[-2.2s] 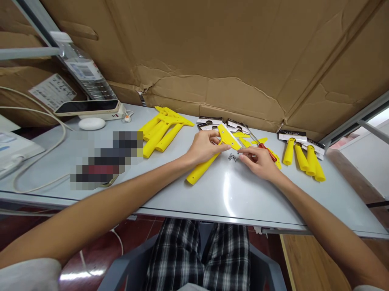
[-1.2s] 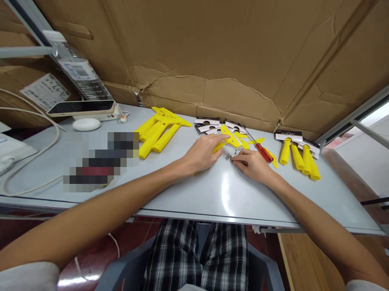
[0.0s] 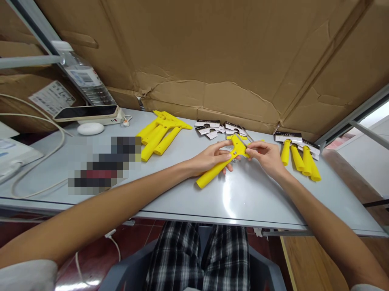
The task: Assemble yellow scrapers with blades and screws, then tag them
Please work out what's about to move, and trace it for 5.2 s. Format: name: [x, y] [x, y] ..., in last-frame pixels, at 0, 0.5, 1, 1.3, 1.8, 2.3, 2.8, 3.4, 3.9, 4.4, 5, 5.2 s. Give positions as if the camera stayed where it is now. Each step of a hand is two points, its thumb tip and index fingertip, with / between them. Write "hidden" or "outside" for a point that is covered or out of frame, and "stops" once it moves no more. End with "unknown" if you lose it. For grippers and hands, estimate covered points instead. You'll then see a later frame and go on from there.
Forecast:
yellow scraper with blade: [224, 162] [223, 162] [221, 163] [220, 166] [221, 165] [220, 166] [221, 166] [221, 165] [221, 165] [221, 165] [215, 154] [217, 155]
red-handled screwdriver: [251, 139] [251, 139] [251, 139] [251, 139] [251, 139] [251, 139] [251, 139] [251, 139] [251, 139] [251, 139] [251, 139] [260, 148]
small metal screw: [246, 147] [246, 144] [229, 138] [227, 140] [230, 138] [229, 142] [230, 142] [230, 143] [231, 144] [232, 145] hidden hidden
left hand: [235, 155]/[237, 145] [235, 153]/[235, 147] [230, 149]/[230, 144] [231, 151]/[230, 144] [231, 152]/[231, 145] [232, 153]/[232, 146] [231, 153]/[233, 147] [231, 153]/[232, 149] [233, 155]/[232, 151] [233, 155]/[233, 150] [222, 143]/[222, 137] [223, 144]/[221, 137]
right hand: [244, 152]/[246, 149] [244, 148]/[246, 146] [227, 140]/[229, 138] [225, 142]/[228, 139] [231, 141]/[230, 138] [233, 142]/[230, 141] [234, 143]/[229, 142] [233, 144]/[233, 144] [233, 144]/[233, 144] [232, 144]/[234, 145] [258, 140]/[262, 142] [256, 153]/[262, 148]

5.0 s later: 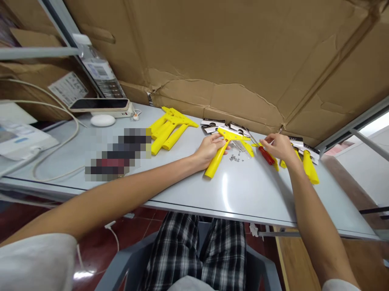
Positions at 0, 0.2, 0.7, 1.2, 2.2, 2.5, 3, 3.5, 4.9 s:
red-handled screwdriver: [261, 149] [268, 148] [300, 127] [321, 135] [307, 140] stops
left hand: [228, 142]/[227, 136] [229, 143]/[226, 137] [231, 145]/[232, 139] [233, 149]/[233, 143] stops
right hand: [261, 141]/[265, 143] [259, 154]/[264, 149] [288, 125]/[292, 122] [293, 128]/[299, 122] [290, 130]/[295, 123] stops

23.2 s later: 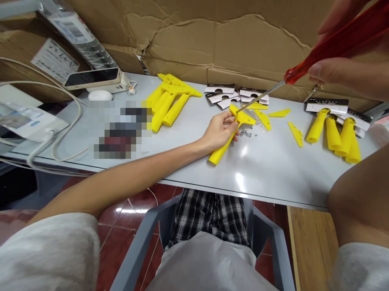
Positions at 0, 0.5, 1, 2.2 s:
yellow scraper with blade: [229, 136] [229, 136] [229, 129] [229, 112]
red-handled screwdriver: hidden hidden [347, 104] [282, 130]
left hand: [239, 123]/[241, 121] [240, 124]/[242, 122] [236, 114]/[239, 109] [231, 91]/[230, 97]

